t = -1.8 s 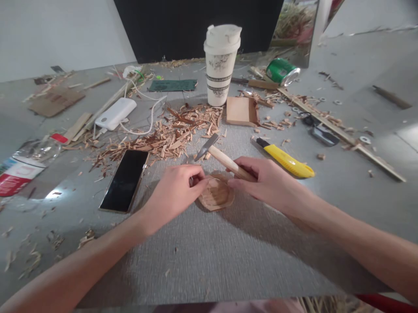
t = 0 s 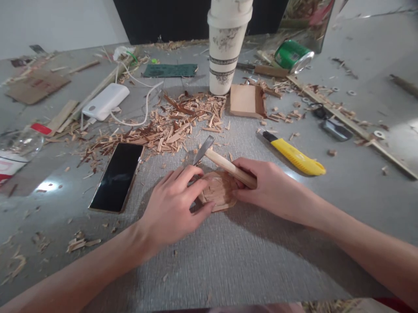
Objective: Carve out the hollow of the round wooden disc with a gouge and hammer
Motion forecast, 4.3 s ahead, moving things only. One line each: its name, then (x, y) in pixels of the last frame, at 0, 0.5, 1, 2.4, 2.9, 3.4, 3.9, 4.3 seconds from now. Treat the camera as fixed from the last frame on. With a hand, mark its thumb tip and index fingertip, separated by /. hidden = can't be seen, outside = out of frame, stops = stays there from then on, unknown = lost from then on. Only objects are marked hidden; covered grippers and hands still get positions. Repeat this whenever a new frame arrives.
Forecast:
small wooden-handled hammer: (235, 170) (233, 168) (234, 169) (232, 166) (232, 161) stops
left hand: (208, 197)/(210, 185) (208, 198)/(210, 187) (208, 207)/(212, 193) (208, 228)/(211, 204) (206, 209)/(205, 201) (202, 204)/(206, 206) (210, 208)/(213, 211) (211, 210)/(213, 214)
right hand: (235, 191)/(241, 185) (229, 180)/(244, 181) (228, 180)/(242, 181) (227, 176)/(236, 177) (225, 163)/(241, 179) stops

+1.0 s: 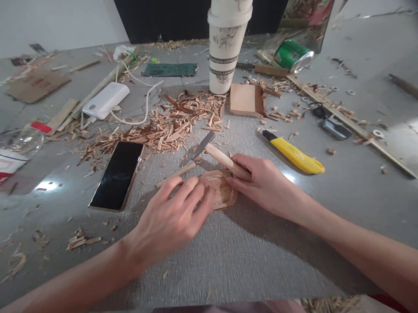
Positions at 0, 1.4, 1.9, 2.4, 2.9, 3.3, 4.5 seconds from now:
small wooden-handled hammer: (233, 167) (231, 164) (231, 159) (232, 157) (232, 157) (232, 157) (262, 166)
thin metal wire: hidden hidden hidden hidden hidden (237, 203) (226, 188)
left hand: (207, 204)/(211, 191) (208, 226)/(211, 203) (205, 207)/(204, 199) (202, 202)/(205, 204) (209, 206)/(212, 209) (211, 208)/(213, 212) (189, 224)/(204, 226)
right hand: (227, 178)/(241, 179) (227, 175)/(236, 175) (224, 162)/(241, 177) (225, 161)/(239, 176) (226, 161)/(240, 176) (224, 160)/(238, 176) (220, 197)/(226, 212)

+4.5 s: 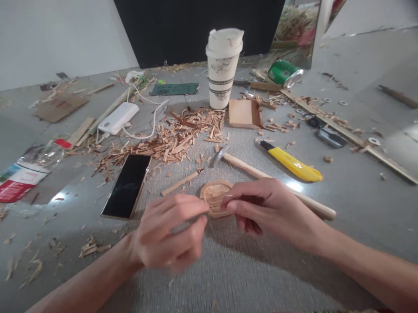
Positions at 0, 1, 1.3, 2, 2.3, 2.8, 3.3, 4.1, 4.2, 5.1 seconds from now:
thin metal wire: (227, 197) (214, 204) (216, 205) (220, 196) (221, 197) (216, 207) (214, 214) (216, 214) (216, 214) (214, 211)
left hand: (193, 230)/(207, 231) (205, 207)/(207, 216) (204, 208)/(212, 212) (209, 219)/(215, 216) (216, 224)/(217, 202) (207, 216)/(213, 203) (207, 212)/(210, 223) (206, 214)/(208, 225) (206, 213)/(208, 225) (204, 206)/(204, 220)
right hand: (220, 205)/(227, 218) (220, 205)/(216, 214) (221, 203)/(222, 215) (224, 195)/(226, 204) (225, 192)/(226, 201) (221, 207)/(221, 217) (217, 213)/(222, 229) (219, 214)/(228, 231) (219, 215)/(227, 230) (215, 219)/(222, 228)

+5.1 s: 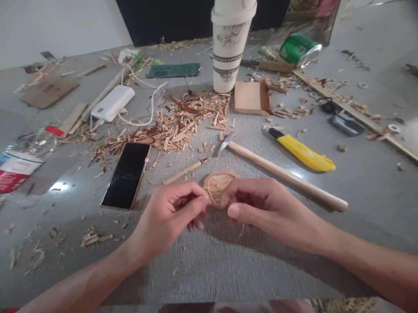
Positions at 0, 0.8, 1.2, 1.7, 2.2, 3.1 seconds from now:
thin metal wire: (219, 203) (219, 205) (222, 210) (216, 223) (216, 223) (219, 213)
left hand: (208, 198)/(209, 212) (204, 199)/(208, 210) (209, 201)/(211, 215) (143, 164)/(128, 145) (146, 166)/(127, 138) (131, 193)/(127, 141)
right hand: (222, 212)/(229, 220) (225, 203)/(250, 227) (224, 217)/(239, 238) (228, 197)/(247, 223) (228, 195)/(247, 222) (227, 190)/(249, 216)

